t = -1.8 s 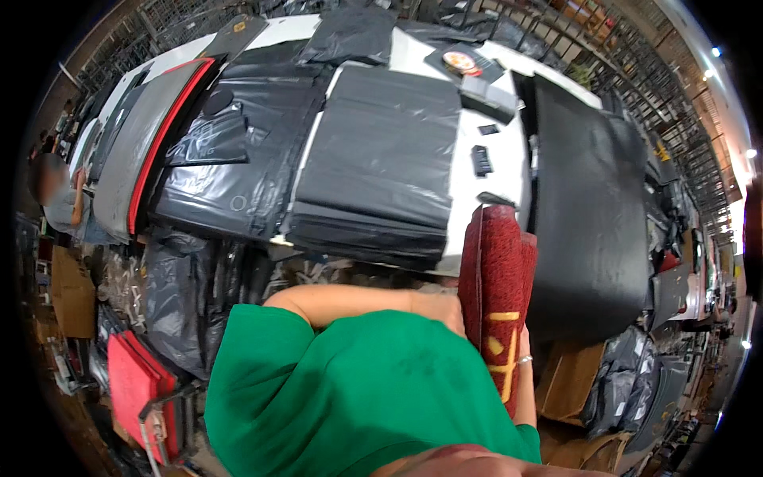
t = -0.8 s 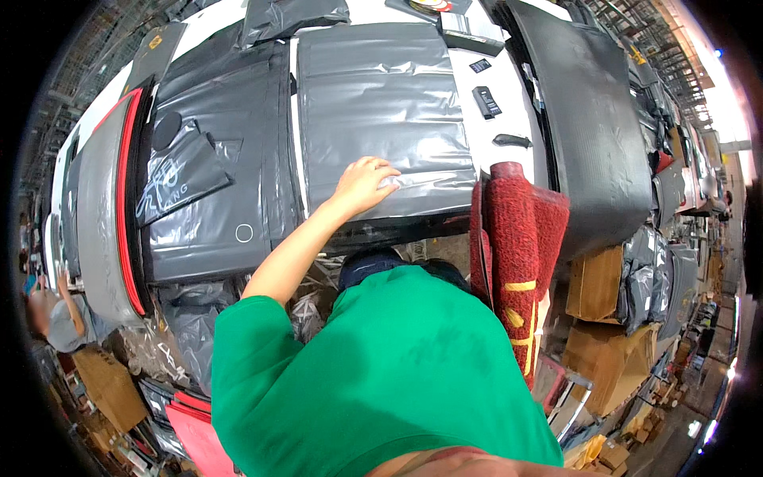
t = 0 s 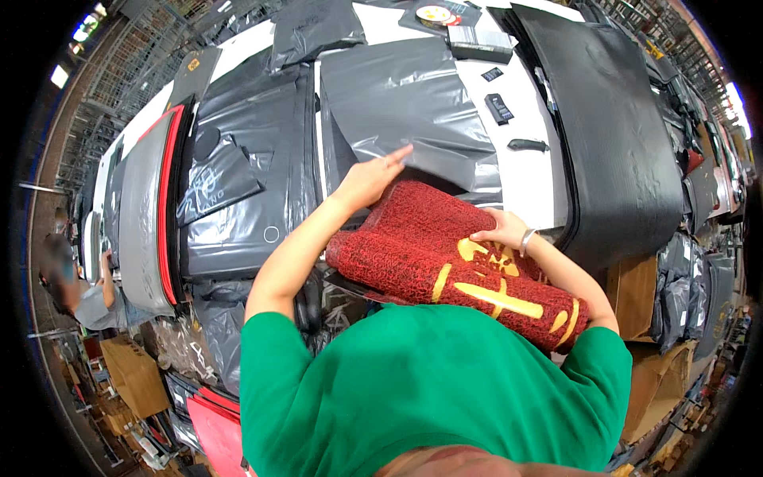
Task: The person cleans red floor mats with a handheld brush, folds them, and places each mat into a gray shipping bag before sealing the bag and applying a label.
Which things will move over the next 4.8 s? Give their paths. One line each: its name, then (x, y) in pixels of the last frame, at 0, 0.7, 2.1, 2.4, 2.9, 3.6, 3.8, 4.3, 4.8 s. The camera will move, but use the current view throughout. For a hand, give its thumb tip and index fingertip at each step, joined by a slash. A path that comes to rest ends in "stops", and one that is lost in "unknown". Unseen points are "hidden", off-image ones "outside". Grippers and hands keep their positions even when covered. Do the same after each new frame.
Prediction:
red shaggy mat with gold characters: (447, 262) (473, 249) (414, 189) (418, 214) (409, 185) hidden hidden hidden hidden
gray plastic shipping bag: (403, 119) (397, 146) (389, 97) (395, 134) (398, 97) (359, 50) (361, 125) (394, 160) (393, 154)
left hand: (387, 178)/(396, 167) (380, 231)/(388, 222) (344, 174)/(344, 175) (346, 226)/(345, 224) (324, 196)/(325, 205) (134, 52)/(142, 40) (150, 187)/(154, 178) (325, 261)/(325, 267) (482, 234)/(480, 225)
right hand: (478, 237)/(486, 217) (503, 228)/(510, 224) (471, 126)/(469, 125) (487, 190)/(484, 186) (487, 155)/(484, 152) outside (588, 23)/(576, 36) (485, 232)/(487, 241) (485, 243)/(481, 234)

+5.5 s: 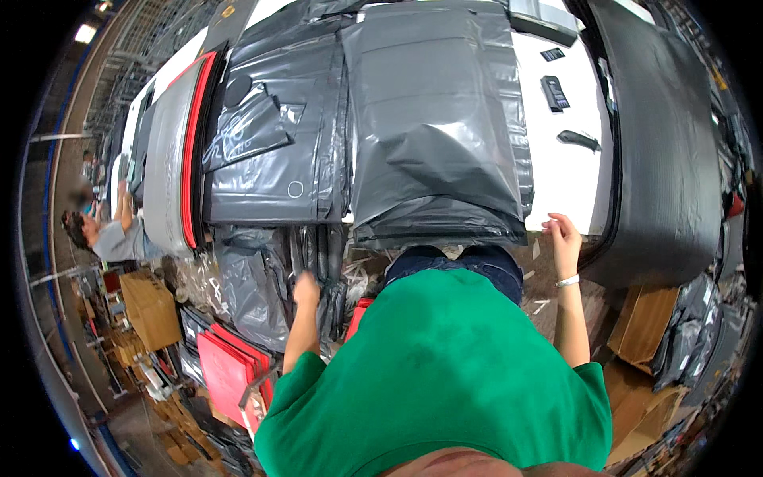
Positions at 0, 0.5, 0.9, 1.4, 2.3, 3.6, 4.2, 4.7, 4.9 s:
gray plastic shipping bag: (429, 129) (423, 107) (420, 116) stops
white shipping label: hidden hidden hidden (568, 151) (521, 168) (499, 174) (497, 171) (452, 190) (533, 96)
label backing paper: hidden hidden hidden hidden hidden hidden hidden (413, 173) (320, 188)
left hand: (302, 292)/(299, 287) (351, 191)/(357, 188) (365, 213)/(360, 209) (395, 163)/(348, 141) (480, 206)/(486, 196) (452, 202)/(455, 202) (446, 199)/(448, 197) (415, 205)/(412, 199) (310, 219)/(311, 222)
right hand: (546, 221)/(544, 212) (532, 145)/(522, 144) (520, 146)/(524, 154) (547, 141)/(548, 135) (512, 207)/(511, 194) (478, 217)/(469, 205) (473, 213)/(464, 202) (476, 170)/(463, 170) (525, 118)/(517, 117)

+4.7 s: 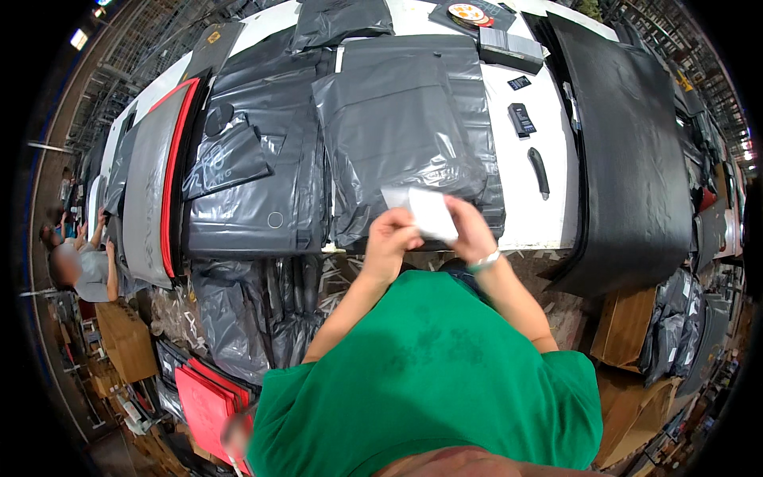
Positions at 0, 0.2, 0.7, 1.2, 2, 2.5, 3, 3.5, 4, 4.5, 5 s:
gray plastic shipping bag: (397, 150) (397, 150) (397, 150) (404, 119) hidden hidden hidden hidden hidden hidden hidden
white shipping label: (432, 215) (505, 126) (426, 152) (453, 167) hidden hidden hidden hidden hidden hidden hidden
label backing paper: (397, 199) (307, 215) hidden hidden hidden hidden hidden hidden hidden hidden hidden
red ribbed mat with yellow lettering and black backing: (629, 155) (629, 155) (629, 155) (629, 155) (629, 155) (629, 155) (620, 204) (657, 201) (644, 150) (641, 131) (644, 128)
left hand: (399, 229)/(396, 223) (298, 244)/(299, 247) (331, 207)/(323, 195) (377, 129)/(364, 122) (386, 194)/(396, 180) (480, 265)/(491, 262) (545, 275)/(540, 263) (599, 296)/(593, 293) (582, 201)/(575, 183) (598, 203)/(600, 192) (574, 125)/(567, 110)
right hand: (453, 196)/(442, 196) (498, 146)/(490, 146) (412, 179)/(419, 150) (467, 221)/(473, 205) (381, 171)/(374, 167) (501, 284)/(498, 278) (574, 338)/(574, 331) (604, 283)/(621, 266) (618, 254)/(619, 248) (597, 161)/(604, 143) (601, 166)/(604, 149)

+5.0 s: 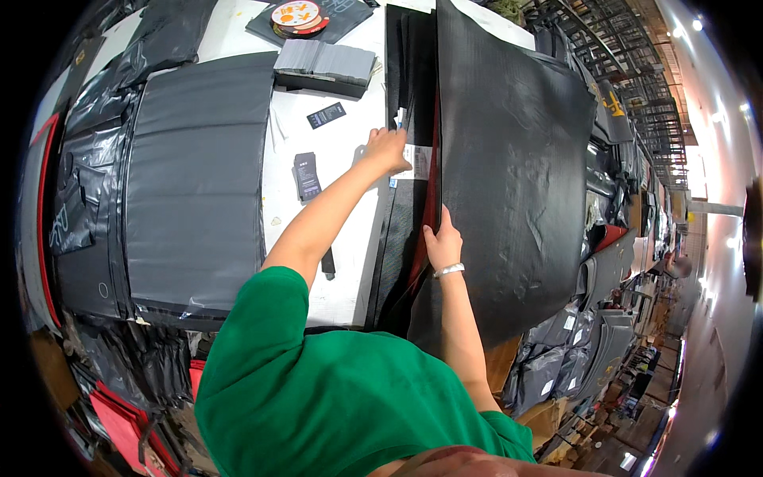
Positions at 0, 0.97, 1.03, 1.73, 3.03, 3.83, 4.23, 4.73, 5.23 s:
black utility knife: (328, 260) (297, 230) (296, 227) (319, 231) stops
red ribbed mat with yellow lettering and black backing: (510, 185) (476, 212) (476, 212) (476, 212) (541, 302) (551, 276) (509, 247) (548, 356) (503, 276)
white shipping label: (415, 162) (349, 246) (342, 243) (314, 245) hidden hidden hidden hidden hidden
small black product tag: (306, 176) (306, 176) (306, 176) (307, 173) (487, 305) hidden hidden hidden hidden
left hand: (408, 164)/(403, 142) (289, 241)/(297, 228) (284, 238)/(288, 219) (309, 195)/(309, 174) (426, 354)/(449, 346) (490, 218)/(510, 204) (476, 219)/(488, 203) (444, 318)/(455, 301) (438, 314)/(432, 318)
right hand: (428, 228)/(441, 203) (365, 266)/(365, 258) (356, 264)/(357, 255) (449, 356)/(454, 349) (507, 408)/(507, 399) (531, 390)/(531, 386) (452, 372)/(440, 361) (552, 450)/(560, 428) (541, 292)/(531, 282)

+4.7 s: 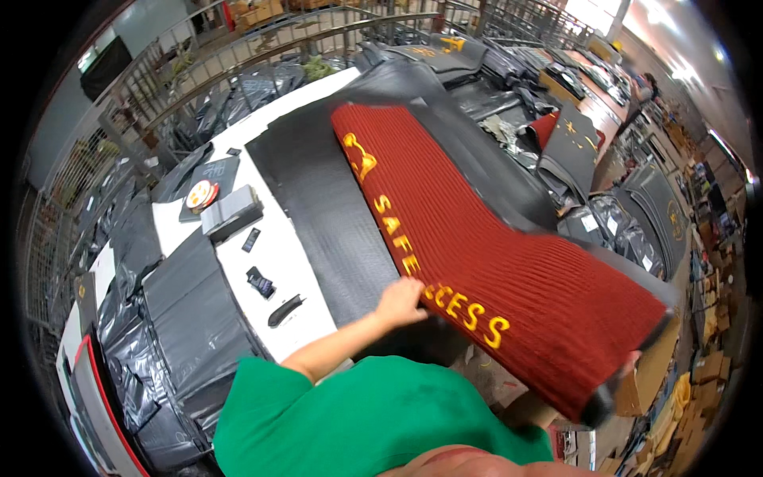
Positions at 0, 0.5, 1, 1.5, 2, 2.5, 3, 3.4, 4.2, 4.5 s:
red ribbed mat with yellow lettering and black backing: (483, 256) (421, 239) (423, 244) (463, 270) (435, 266) (422, 279) (425, 379) (343, 393) (363, 391) (279, 401)
gray plastic shipping bag: (200, 320) (200, 320) (200, 320) (200, 320) (200, 320) (200, 320) (200, 320) (200, 320) (200, 320) (200, 344)
left hand: (424, 310)/(421, 290) (409, 309)/(418, 318) (353, 219)/(348, 213) (416, 306)/(422, 294) (385, 248)/(376, 235) (378, 269)/(357, 269) (423, 438)/(400, 425) (299, 425)/(289, 419) (246, 404)/(245, 392) (242, 419)/(243, 408)
right hand: (614, 336)/(604, 306) (439, 219)/(427, 221) (436, 309)/(436, 301) (469, 276)/(470, 277) (428, 284)/(433, 266) (457, 298)/(474, 290) (479, 335)/(477, 319) (392, 402)/(404, 380) (410, 411)/(426, 397) (327, 404)/(332, 385)

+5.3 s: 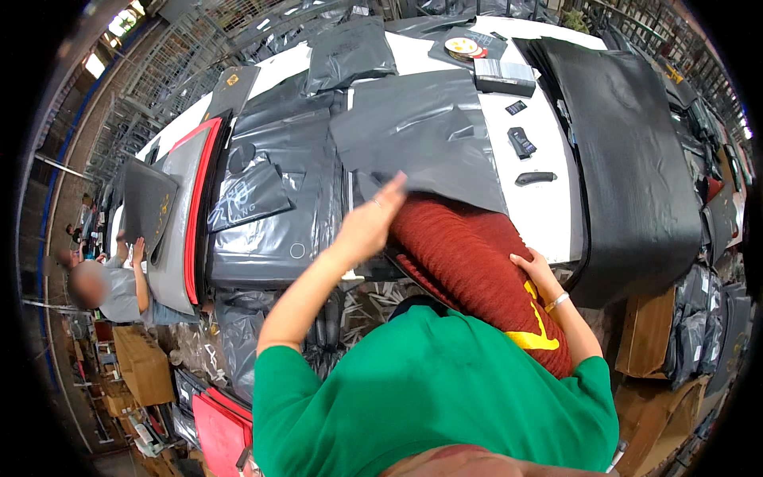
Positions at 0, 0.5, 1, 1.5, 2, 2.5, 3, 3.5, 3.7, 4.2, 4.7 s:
red ribbed mat with yellow lettering and black backing: (477, 268) (495, 271) (431, 241) (431, 230) (434, 228) (422, 206) (401, 96) hidden hidden hidden hidden
gray plastic shipping bag: (420, 143) (391, 179) (419, 129) (416, 122) (425, 123) (416, 121) (423, 204) (404, 95) (409, 119) (396, 95) (422, 169)
left hand: (385, 218)/(403, 192) (439, 276)/(433, 277) (371, 217)/(371, 221) (367, 199)/(365, 196) (367, 199)/(369, 198) (341, 206)/(344, 210) (252, 130)/(269, 129) (181, 106)/(199, 94) (181, 96)/(199, 84) (214, 131)/(228, 134) (348, 250)/(341, 232)
right hand: (513, 257)/(517, 251) (514, 227)/(516, 224) (475, 209)/(496, 207) (492, 177)/(492, 173) (495, 176)/(495, 177) (496, 172)/(499, 174) (565, 63)/(554, 67) (617, 35)/(608, 43) (601, 8)/(598, 21) (580, 42)/(567, 55) (492, 257)/(497, 262)

